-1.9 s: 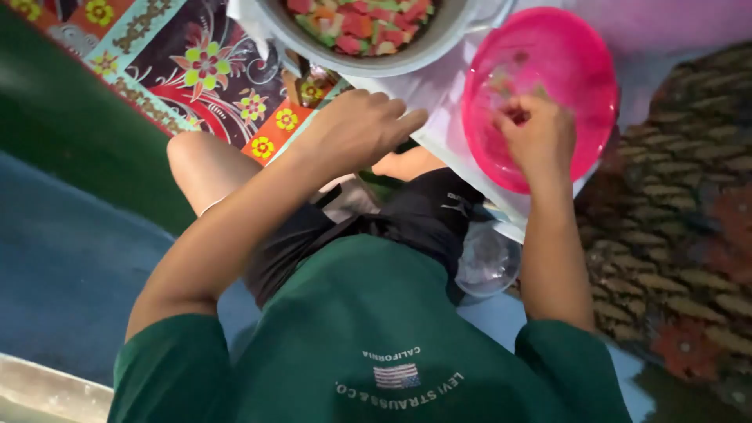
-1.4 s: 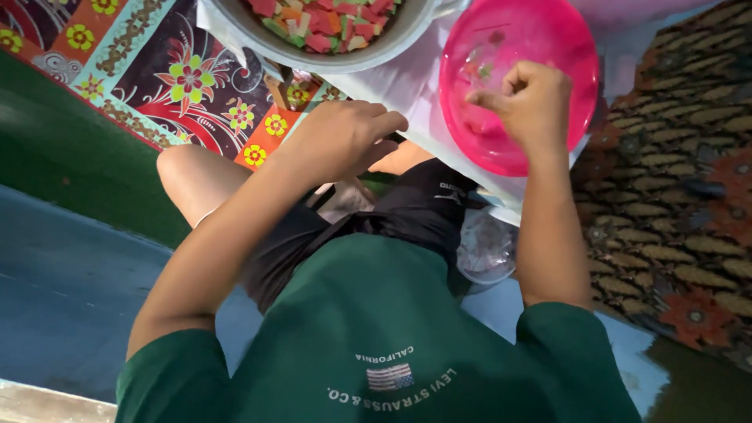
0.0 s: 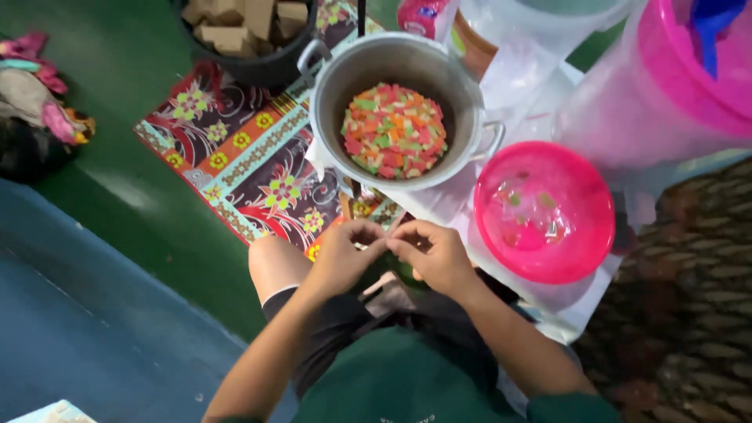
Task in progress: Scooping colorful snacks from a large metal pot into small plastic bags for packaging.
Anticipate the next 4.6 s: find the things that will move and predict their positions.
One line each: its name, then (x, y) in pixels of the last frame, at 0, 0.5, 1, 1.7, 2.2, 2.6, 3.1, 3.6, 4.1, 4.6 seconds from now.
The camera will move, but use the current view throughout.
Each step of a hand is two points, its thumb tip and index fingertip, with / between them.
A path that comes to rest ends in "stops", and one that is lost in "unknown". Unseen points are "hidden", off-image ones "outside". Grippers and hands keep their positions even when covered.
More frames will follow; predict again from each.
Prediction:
small clear plastic bag: (389, 247) (394, 243) (389, 253) (400, 239) (417, 134) (420, 130) (548, 10) hidden hidden hidden
small clear plastic bag: hidden hidden hidden hidden hidden hidden hidden (514, 210) (517, 223) (508, 193)
left hand: (389, 241)/(385, 236) (402, 252)/(398, 243) (386, 245)/(385, 252) (380, 242)/(373, 231) (340, 253)/(334, 234) (309, 279)/(302, 251) (317, 260)/(316, 256) (337, 270)/(328, 271) (373, 272)/(371, 259) (436, 243)/(435, 222)
right hand: (392, 243)/(394, 238) (397, 238)/(397, 233) (396, 241)/(396, 238) (428, 233)/(426, 227) (441, 128)/(438, 116) (426, 121)/(431, 120) outside (502, 224)/(514, 197) (522, 215)/(532, 213) (515, 200)/(523, 198)

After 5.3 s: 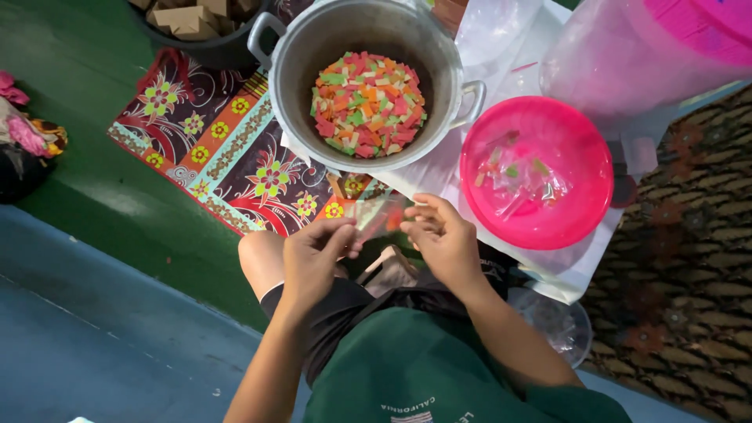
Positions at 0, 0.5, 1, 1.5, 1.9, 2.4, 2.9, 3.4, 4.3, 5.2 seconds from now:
small clear plastic bag: (380, 216) (383, 253) (387, 256) (375, 235) (385, 231) (398, 92) outside hidden hidden hidden
small clear plastic bag: hidden hidden hidden hidden hidden hidden hidden (498, 175) (443, 210) (386, 267)
left hand: (350, 227)/(354, 222) (392, 246)/(385, 241) (382, 242)/(382, 248) (357, 240)/(359, 232) (362, 237)/(356, 227) (364, 249)/(359, 249) (356, 251)/(351, 253) (353, 252)/(347, 244) (384, 264)/(369, 216) (383, 260)/(386, 255)
right hand: (403, 226)/(417, 199) (375, 244)/(382, 233) (385, 236)/(387, 232) (394, 240)/(403, 203) (410, 226)/(409, 217) (426, 81)/(418, 64) outside (495, 162)/(514, 132) (450, 210)/(441, 201) (383, 253)/(382, 247)

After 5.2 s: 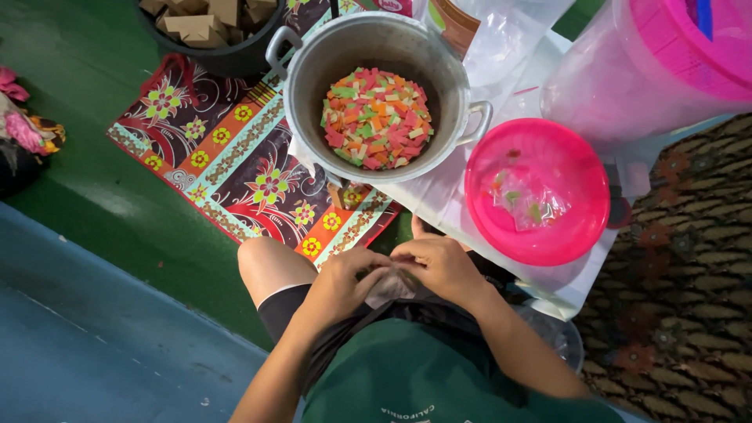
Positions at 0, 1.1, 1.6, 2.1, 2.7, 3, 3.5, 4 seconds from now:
small clear plastic bag: (391, 277) (383, 278) (371, 257) (381, 251) (426, 101) (430, 96) hidden hidden
left hand: (389, 270)/(391, 265) (375, 263)/(378, 269) (357, 261)/(360, 254) (369, 258)/(362, 252) (353, 257)/(348, 253) (348, 263)/(342, 261) (355, 263)/(350, 261) (376, 341)/(424, 327)
right hand: (389, 264)/(388, 257) (387, 263)/(388, 258) (379, 259)/(388, 226) (406, 240)/(405, 230) (453, 93)/(462, 84) (449, 80)/(446, 70) outside (504, 193)/(513, 178)

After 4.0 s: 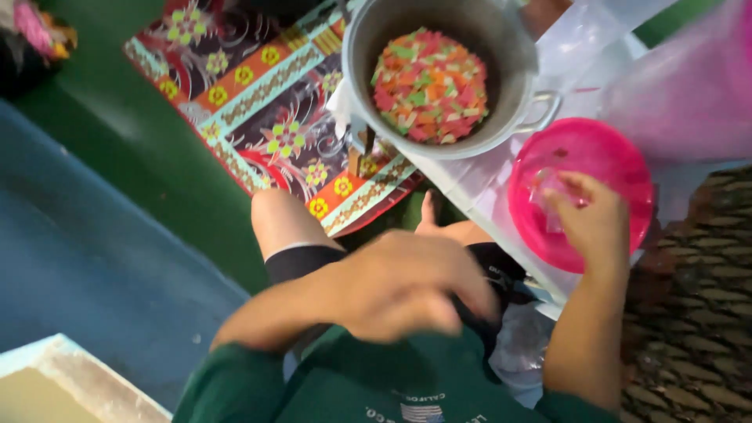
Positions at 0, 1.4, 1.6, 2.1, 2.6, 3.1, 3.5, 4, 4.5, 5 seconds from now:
small clear plastic bag: (549, 195) (548, 203) (483, 237) (408, 252) (408, 252) (415, 244) (409, 253) stops
left hand: (450, 320)/(483, 314) (482, 343)/(488, 299) (482, 271)/(471, 191) (410, 239)/(400, 230) (422, 244)/(403, 236) (403, 241)/(403, 208) (410, 245)/(412, 240) (410, 236)/(405, 241) (412, 249)/(409, 249) (396, 238)/(384, 244)
right hand: (547, 191)/(558, 178) (571, 210)/(578, 208) (505, 236)/(504, 228) (409, 256)/(423, 218) (411, 248)/(409, 236) (429, 225)/(427, 217) (411, 243)/(411, 241) (414, 237)/(418, 235) (411, 240)/(408, 233) (415, 239)/(422, 248)

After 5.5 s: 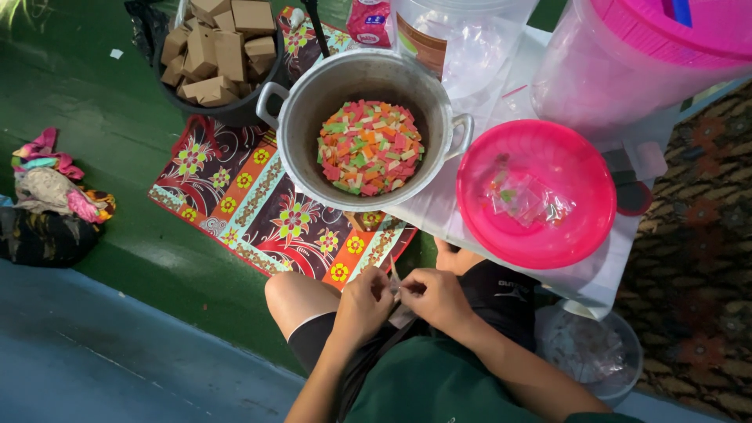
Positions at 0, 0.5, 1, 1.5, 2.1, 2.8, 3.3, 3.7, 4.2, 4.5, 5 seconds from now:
small clear plastic bag: (397, 298) (397, 296) (395, 254) (390, 154) outside hidden hidden hidden hidden hidden hidden
small clear plastic bag: hidden hidden hidden hidden hidden (519, 203) (512, 201) (486, 213) (425, 283) (420, 279) (415, 288)
left hand: (385, 291)/(385, 288) (382, 289)/(382, 277) (370, 277)/(363, 268) (384, 295)/(377, 284) (371, 304)/(368, 299) (394, 293)/(394, 282) (390, 312)/(391, 302) (404, 301)/(400, 273) (418, 306)/(421, 301) (413, 302)/(417, 299) (410, 291)/(413, 289)
right hand: (403, 287)/(404, 288) (406, 279)/(398, 272) (427, 251)/(424, 243) (410, 140)/(409, 132) outside (516, 226)/(516, 200) (537, 193)/(530, 170) (502, 212)/(502, 192) (427, 292)/(423, 245) (431, 268)/(433, 260) (418, 288)/(418, 282)

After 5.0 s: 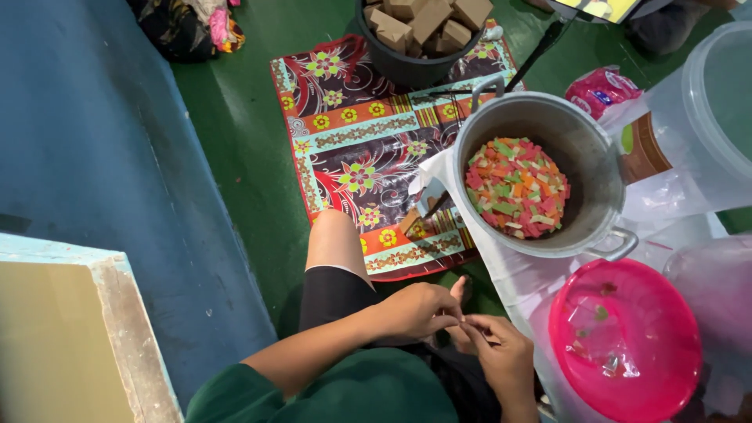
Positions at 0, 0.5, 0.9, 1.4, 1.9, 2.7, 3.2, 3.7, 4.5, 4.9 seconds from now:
small clear plastic bag: (461, 323) (449, 308) (446, 319) (445, 320) (442, 321) (565, 190) (613, 177) outside hidden hidden
left hand: (457, 322)/(458, 322) (450, 330)/(450, 330) (456, 335)/(455, 328) (438, 315)/(434, 307) (441, 306)/(444, 297) (434, 314)/(435, 304) (430, 309)/(426, 307) (433, 309)/(430, 306) (447, 321)/(450, 308) (435, 318)/(437, 307)
right hand: (463, 326)/(466, 320) (449, 323)/(457, 327) (453, 318)/(454, 316) (453, 315)/(455, 317) (457, 317)/(454, 309) (589, 195)/(598, 186) (649, 192)/(655, 181) outside (572, 339)/(578, 334) (591, 334)/(602, 335)

